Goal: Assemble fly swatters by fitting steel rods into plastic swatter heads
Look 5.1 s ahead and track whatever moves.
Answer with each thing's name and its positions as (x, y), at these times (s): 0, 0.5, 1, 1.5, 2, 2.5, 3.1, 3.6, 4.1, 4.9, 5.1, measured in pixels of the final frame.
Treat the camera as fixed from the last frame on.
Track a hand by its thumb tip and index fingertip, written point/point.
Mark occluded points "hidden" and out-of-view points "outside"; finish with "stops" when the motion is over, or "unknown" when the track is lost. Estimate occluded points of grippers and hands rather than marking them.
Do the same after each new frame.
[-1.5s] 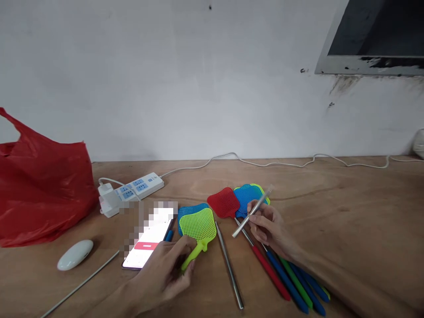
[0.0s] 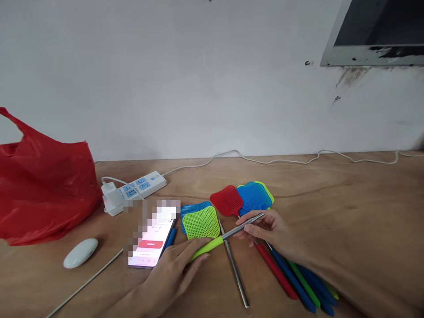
lime green swatter head: (201, 223) (203, 226) (202, 228) (202, 232) (202, 230) (210, 238) (195, 217) (196, 220) (196, 223) (217, 192) (226, 188)
lime green handle grip: (207, 247) (252, 241) (245, 241) (246, 242) (246, 242) (275, 255) (296, 269) (295, 273) (297, 272) (293, 273) (289, 275)
steel rod: (243, 225) (274, 210) (255, 205) (256, 204) (257, 205) (246, 206) (242, 237) (240, 247) (243, 245) (249, 224) (252, 222)
left hand: (204, 254)/(215, 241) (202, 244)/(206, 230) (201, 247)/(198, 233) (204, 252)/(195, 236) (203, 250)/(195, 235) (212, 261)/(205, 226) (204, 233)/(190, 210) (205, 234)/(190, 209) (194, 222)/(188, 198) (196, 227)/(186, 199) (200, 234)/(203, 215)
right hand: (242, 228)/(239, 227) (275, 205)/(266, 212) (245, 225)/(242, 229) (247, 224)/(243, 228) (247, 223)/(242, 226) (250, 214)/(237, 213) (244, 241)/(228, 231) (241, 252)/(229, 243) (242, 250)/(232, 243) (245, 223)/(241, 214) (247, 222)/(242, 220)

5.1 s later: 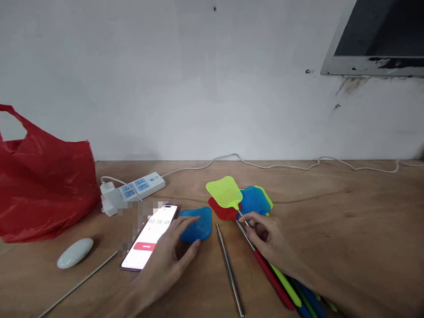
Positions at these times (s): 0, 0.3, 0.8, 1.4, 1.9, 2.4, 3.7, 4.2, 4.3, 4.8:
lime green swatter head: (225, 192) (237, 197) (236, 202) stops
lime green handle grip: (286, 284) (274, 291) stops
blue swatter head: (196, 223) (196, 223) (196, 223) (196, 223) (196, 223) (196, 223) (196, 223) (196, 223) (197, 224) (201, 240)
blue handle grip: hidden hidden hidden (185, 270) (199, 264) (201, 261) (200, 261) (228, 261) (244, 261) (249, 264)
steel rod: (230, 269) (230, 269) (230, 269) (230, 269) (247, 271) (248, 255) (241, 242) (258, 223) (267, 217) (265, 223)
left hand: (196, 238)/(201, 219) (194, 240)/(198, 238) (186, 237)/(187, 231) (192, 250)/(191, 252) (203, 263)/(207, 265) (205, 263)/(208, 261) (208, 262)/(214, 256) (205, 253)/(210, 240) (203, 249)/(206, 234) (191, 258)/(203, 234)
right hand: (245, 227)/(240, 225) (251, 234)/(245, 233) (250, 234)/(247, 237) (238, 272)/(223, 263) (239, 265)/(241, 260) (247, 249)/(243, 243) (241, 240)/(234, 242) (255, 216)/(248, 226) (265, 208)/(259, 223) (254, 232)/(249, 246)

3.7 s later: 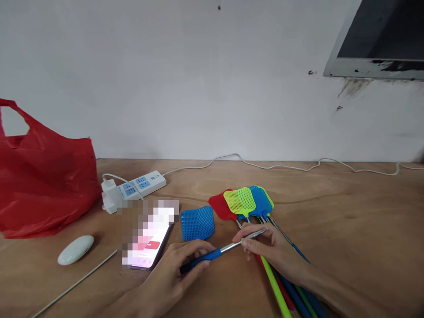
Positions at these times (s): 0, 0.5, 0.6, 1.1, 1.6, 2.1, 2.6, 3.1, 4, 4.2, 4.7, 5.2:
blue swatter head: (197, 223) (197, 223) (198, 222) (202, 239) (203, 241) (203, 246) (204, 249) (199, 232) (196, 227) stops
blue handle grip: (201, 260) (229, 260) (245, 259) (251, 263) (250, 265) (250, 264) (273, 270) (290, 288) (302, 299) (303, 298) (302, 301) (301, 303)
steel rod: (243, 240) (259, 222) (269, 216) (267, 222) (264, 222) (264, 219) (252, 209) (238, 237) (237, 257) (238, 255) (239, 258) (239, 259)
left hand: (209, 260)/(214, 254) (205, 252)/(211, 238) (203, 248)/(207, 233) (192, 257)/(203, 233) (199, 263)/(199, 239) (202, 269)/(195, 243) (204, 275)/(202, 227) (202, 250)/(196, 217) (202, 243)/(193, 213) (197, 232)/(189, 207) stops
right hand: (242, 239)/(235, 241) (256, 216)/(249, 226) (266, 208)/(260, 222) (255, 231)/(250, 245) (249, 239)/(247, 256) (249, 235)/(246, 254) (249, 217)/(240, 209) (238, 245)/(227, 229) (240, 271)/(223, 248) (239, 270)/(226, 248) (239, 273)/(228, 253) (236, 273)/(227, 252)

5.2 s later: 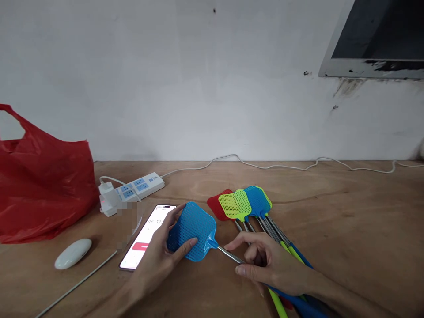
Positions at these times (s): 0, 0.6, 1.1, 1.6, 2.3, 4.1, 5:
blue swatter head: (193, 231) (262, 181) (268, 208) (274, 215) (277, 226) (250, 218) (217, 207)
blue handle grip: (298, 302) (231, 273) (195, 251) (194, 252) (202, 264) (177, 273) (175, 285)
steel rod: (237, 260) (247, 223) (229, 232) (225, 237) (229, 251) (207, 248) (200, 236)
left hand: (194, 234)/(188, 206) (186, 224)/(187, 217) (203, 251)/(206, 254) (204, 250)/(199, 263) (212, 261)/(209, 271) (195, 265)/(194, 279) (194, 242)/(185, 258)
right hand: (235, 273)/(226, 253) (248, 218)/(242, 220) (237, 246)/(225, 244) (236, 232)/(233, 231) (239, 246)/(242, 252) (251, 206)/(250, 190) (258, 207)/(255, 213)

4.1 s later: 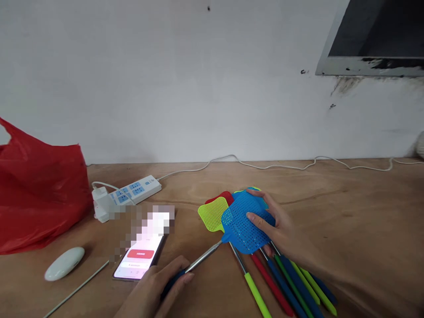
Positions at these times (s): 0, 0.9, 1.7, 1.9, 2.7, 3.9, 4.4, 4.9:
blue swatter head: (248, 222) (215, 210) (226, 198) (225, 197) (209, 204) stops
blue handle grip: (172, 283) (171, 294) (238, 278) (243, 274) (240, 278) stops
steel rod: (203, 256) (197, 241) (231, 232) (233, 229) (222, 234) stops
blue swatter head: hidden hidden hidden hidden (250, 172) (283, 205) (260, 211) (278, 226)
blue handle grip: hidden (314, 280) (314, 280) (314, 280) (309, 251) (210, 254) (198, 241) (210, 251)
steel rod: hidden hidden hidden hidden (273, 205) (240, 230) (223, 227) (231, 242)
left hand: (191, 274)/(190, 288) (191, 248)/(182, 265) (226, 256)/(233, 246) (231, 257)/(236, 239) (215, 264)/(226, 243) (214, 256)/(218, 253) (205, 240)/(200, 246) (213, 254)/(213, 255)
right hand: (248, 210)/(248, 193) (256, 210)/(253, 216) (273, 226)/(268, 222) unknown

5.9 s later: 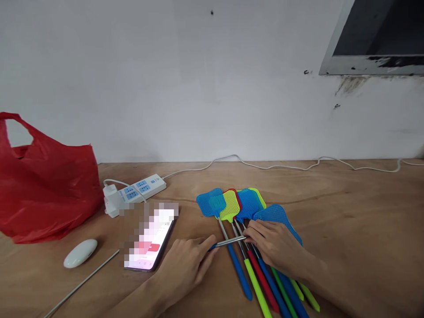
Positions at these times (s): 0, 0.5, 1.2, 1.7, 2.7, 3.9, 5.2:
blue swatter head: (277, 222) (290, 207) (277, 221) (273, 218) (264, 201) (234, 191) (197, 231)
blue handle grip: (209, 250) (192, 255) (174, 262) (176, 257) (208, 244) (185, 226) (180, 215)
steel rod: (231, 240) (233, 239) (221, 244) (217, 240) (230, 228) (266, 254) (288, 272)
left hand: (215, 249)/(210, 256) (204, 251)/(194, 262) (188, 259)/(185, 270) (183, 257)/(182, 268) (206, 252)/(208, 258) (197, 225)/(196, 230) (189, 214)/(186, 220)
right hand: (250, 233)/(248, 241) (265, 228)/(262, 235) (264, 226)/(257, 205) (269, 210)/(274, 221) (257, 216)/(253, 219) (238, 218)/(246, 227) (243, 227)/(235, 236)

